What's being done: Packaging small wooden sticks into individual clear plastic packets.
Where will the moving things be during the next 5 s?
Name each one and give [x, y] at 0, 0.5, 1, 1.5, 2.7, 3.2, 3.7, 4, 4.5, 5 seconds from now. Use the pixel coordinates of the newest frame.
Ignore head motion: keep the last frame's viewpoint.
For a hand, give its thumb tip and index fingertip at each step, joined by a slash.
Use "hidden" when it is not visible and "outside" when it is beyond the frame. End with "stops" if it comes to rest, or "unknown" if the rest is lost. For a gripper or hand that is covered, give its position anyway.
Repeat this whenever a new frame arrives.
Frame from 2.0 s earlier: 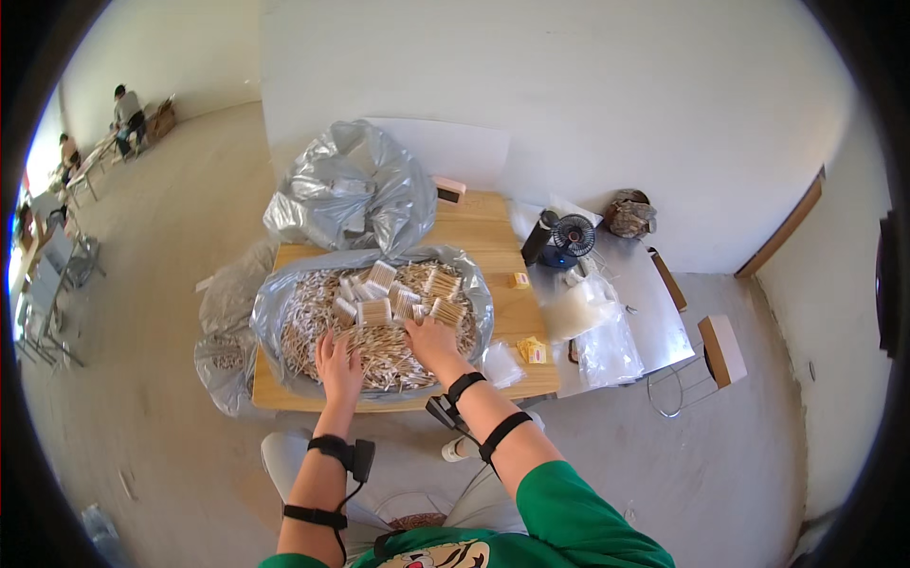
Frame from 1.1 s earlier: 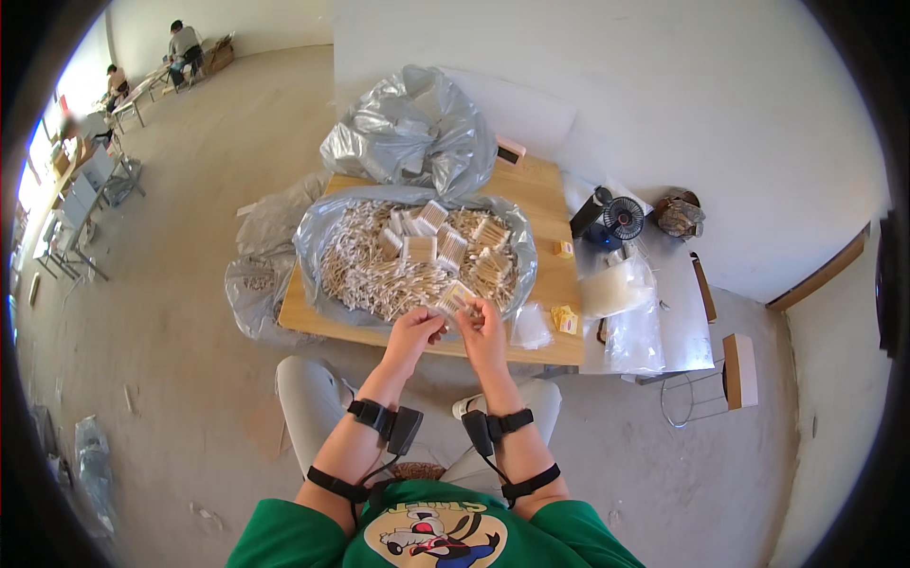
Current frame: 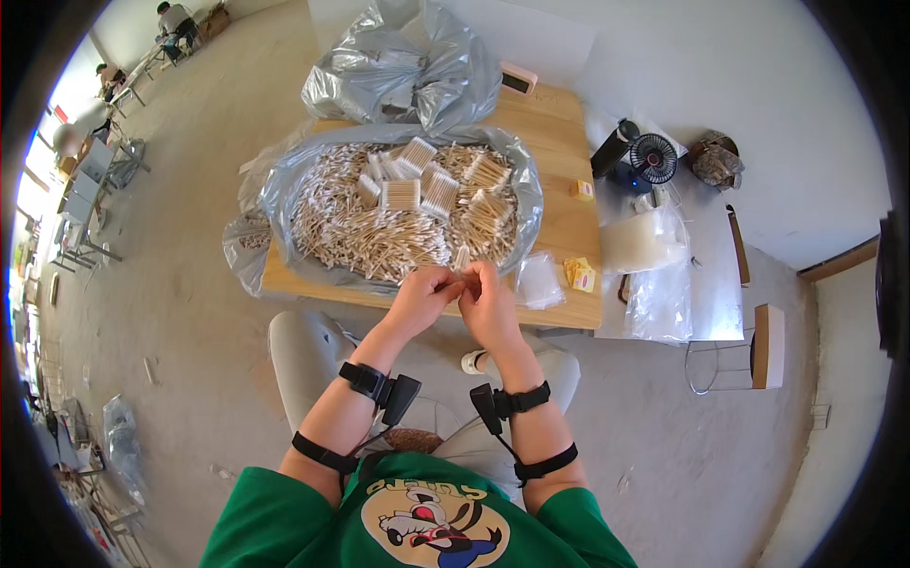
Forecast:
clear cotton swab packet: [459, 266] [472, 275] [417, 245] [402, 215] [423, 231] [404, 237] [427, 234] [424, 227] [394, 248] [452, 273]
small yellow label card: hidden hidden hidden hidden hidden [395, 238] [420, 235] [434, 239] [585, 267] [593, 271]
left hand: [461, 286]/[455, 288] [464, 295]/[457, 294] [408, 254]/[398, 256] [405, 217]/[399, 215] [400, 220]/[395, 231] [383, 217]/[377, 233] [402, 206]/[398, 219] [403, 208]/[397, 214] [365, 228]/[367, 247] [434, 245]/[435, 258]
right hand: [466, 288]/[471, 272] [491, 284]/[492, 277] [453, 250]/[451, 240] [409, 201]/[410, 202] [460, 219]/[456, 233] [471, 222]/[471, 236] [451, 222]/[453, 222] [448, 242]/[449, 239] [586, 271]/[584, 269] [585, 277]/[596, 271]

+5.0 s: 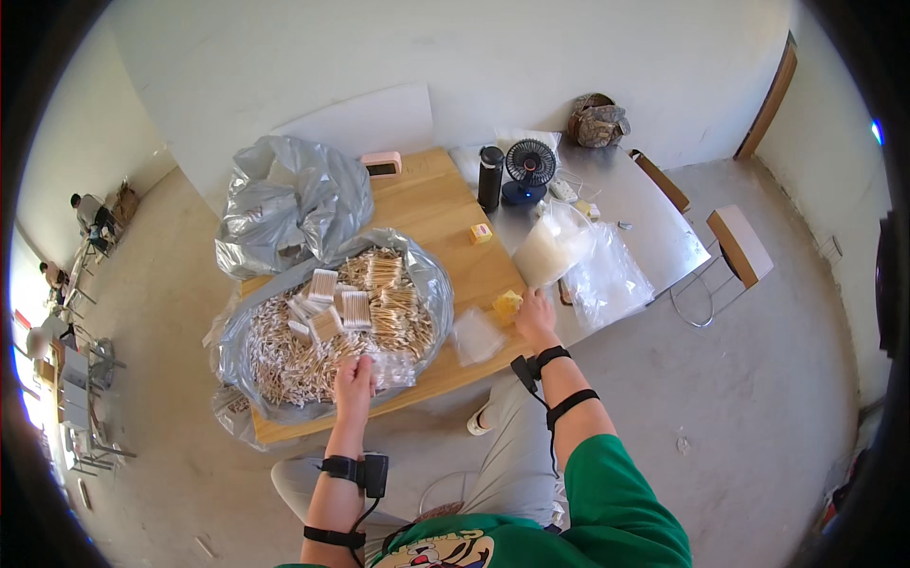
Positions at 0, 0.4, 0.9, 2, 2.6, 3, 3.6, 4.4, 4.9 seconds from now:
clear cotton swab packet: [392, 371] [438, 361] [468, 333] hidden hidden hidden hidden hidden hidden
clear cotton swab packet: [357, 310] [357, 310] [357, 310] [337, 341] [353, 386] [352, 396] [359, 393] [353, 376] [351, 379]
small yellow label card: hidden hidden hidden [336, 346] hidden hidden hidden [345, 383] [347, 377]
left hand: [366, 356]/[373, 365] [420, 353]/[418, 359] [346, 356]/[346, 361] [325, 340]/[322, 328] [356, 378]/[365, 389] [356, 388]/[368, 393] [366, 399]/[365, 404] [337, 383]/[342, 382] [356, 378]/[350, 377]
right hand: [518, 306]/[525, 296] [455, 368]/[462, 357] [476, 335]/[485, 321] [383, 353]/[383, 345] [362, 388]/[362, 385] [366, 403]/[356, 397] [378, 389]/[367, 379] [387, 370]/[381, 359] [358, 360]/[360, 362]

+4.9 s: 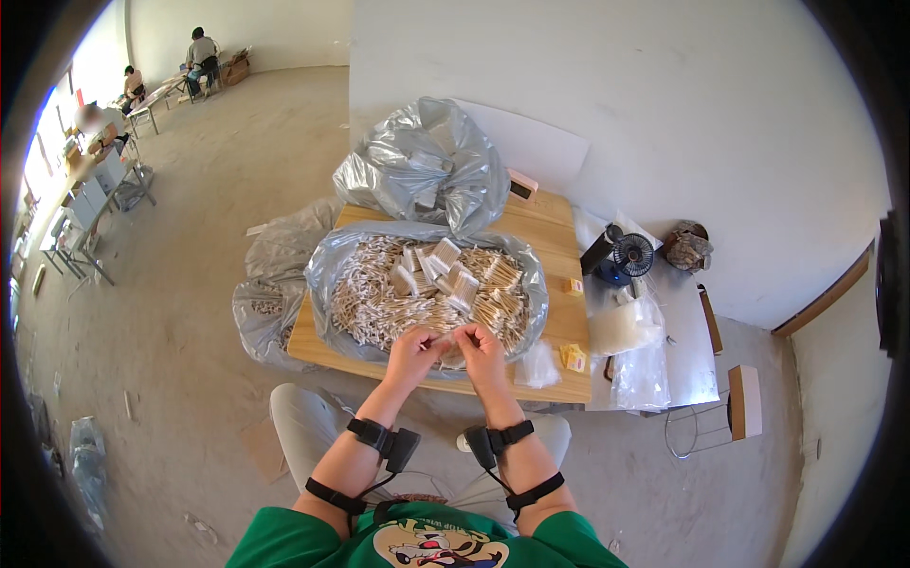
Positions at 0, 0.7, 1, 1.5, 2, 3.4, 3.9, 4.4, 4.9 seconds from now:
clear cotton swab packet: [446, 345] [451, 338] [447, 347] [445, 343] [411, 321] [439, 356] [499, 383] [537, 363] hidden
small yellow label card: [450, 342] [452, 337] [447, 345] [444, 340] [460, 318] [570, 358] [583, 359] hidden hidden
left hand: [448, 347]/[440, 343] [429, 316]/[431, 331] [438, 328]/[429, 337] [432, 324]/[427, 331] [386, 308]/[381, 320] [423, 340]/[422, 348] [496, 364]/[490, 370] [422, 368]/[417, 355] [400, 370]/[405, 366]
right hand: [458, 333]/[456, 336] [475, 327]/[470, 334] [464, 332]/[460, 339] [467, 329]/[466, 335] [476, 302]/[480, 307] [574, 359]/[574, 358] [531, 372]/[535, 365] [561, 369]/[571, 366] [488, 373]/[484, 362]

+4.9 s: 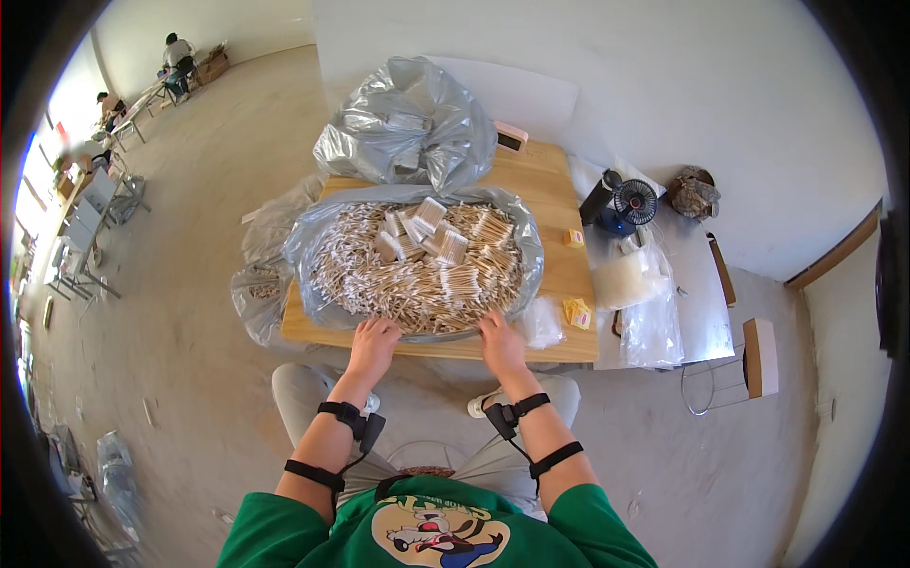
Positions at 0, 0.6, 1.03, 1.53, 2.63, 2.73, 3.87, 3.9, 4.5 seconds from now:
clear cotton swab packet: [452, 247] [452, 247] [452, 247] [445, 244] [440, 315] [439, 317] [428, 319] stops
left hand: [392, 339]/[397, 335] [396, 363]/[400, 359] [398, 365]/[405, 359] [414, 336]/[415, 319] [437, 306]/[437, 308] [438, 309]/[443, 320] [438, 333]/[432, 334] stops
right hand: [486, 335]/[481, 324] [477, 312]/[472, 291] [422, 314]/[407, 285] [429, 283]/[424, 253] [456, 306]/[456, 300] [451, 316]/[449, 309] [448, 337]/[446, 324] stops

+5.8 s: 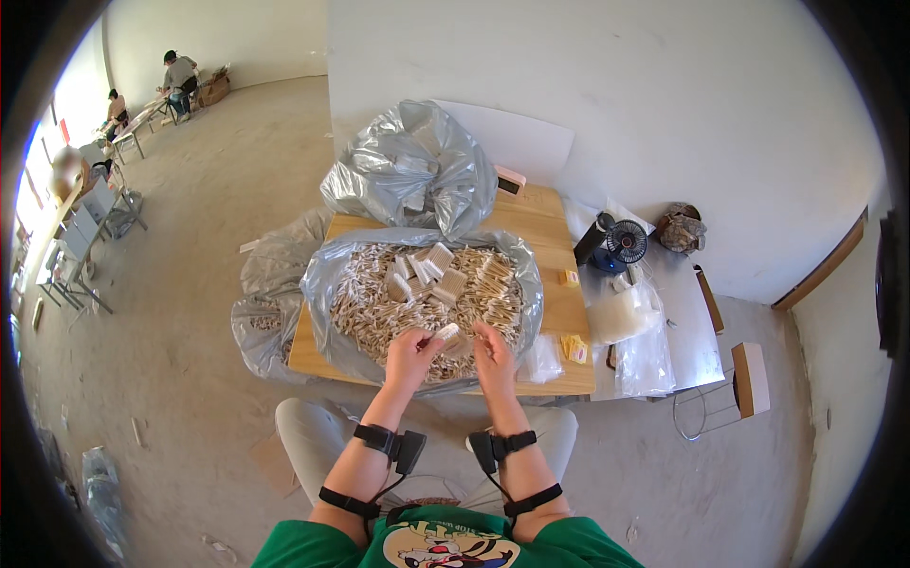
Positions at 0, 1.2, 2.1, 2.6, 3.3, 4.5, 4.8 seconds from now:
clear cotton swab packet: [448, 339] [448, 342] [408, 339] [396, 342] [386, 349] [385, 346] [417, 343]
small yellow label card: hidden [449, 343] [415, 341] hidden hidden [572, 342] [574, 352]
left hand: [438, 340]/[430, 338] [430, 324]/[425, 338] [381, 313]/[385, 326] [375, 317]/[378, 328] [361, 326]/[371, 334] [370, 327]/[374, 329] [391, 322]/[396, 323]
right hand: [478, 339]/[479, 328] [471, 326]/[470, 332] [474, 314]/[486, 310] [437, 347]/[445, 336] [434, 349]/[433, 344] [576, 346]/[571, 347] [578, 356]/[579, 355]

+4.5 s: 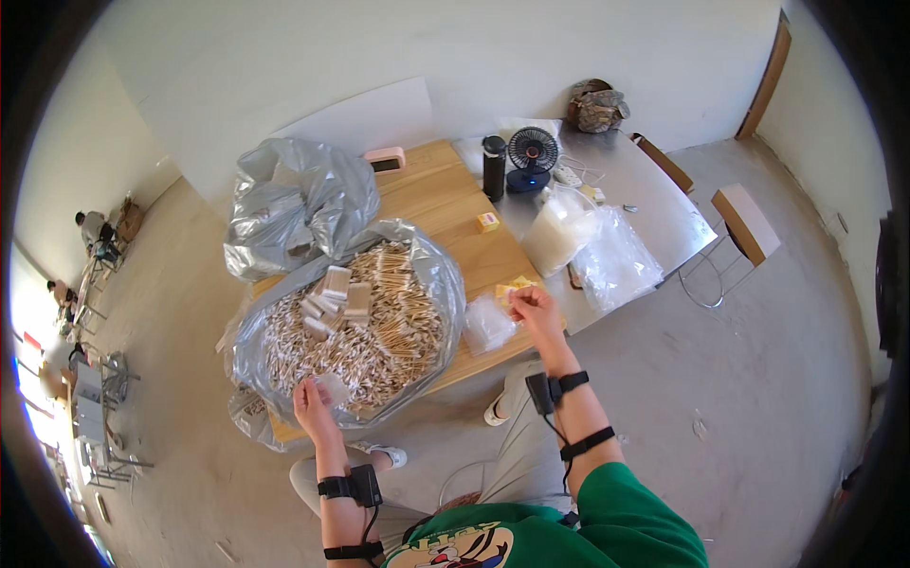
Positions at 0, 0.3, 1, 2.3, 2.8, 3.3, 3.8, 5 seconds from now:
clear cotton swab packet: [330, 389] [352, 374] [424, 371] [485, 319] hidden hidden hidden hidden
small yellow label card: [508, 294] [528, 294] stops
left hand: [307, 381]/[313, 379] [317, 369]/[324, 367] [396, 356]/[404, 360] [345, 355]/[323, 344] stops
right hand: [516, 295]/[512, 297] [535, 296]/[536, 294] [444, 356]/[444, 361] [490, 318]/[501, 297] [478, 329]/[481, 304] [481, 332]/[482, 307] [479, 333]/[480, 307] [478, 325]/[478, 302]

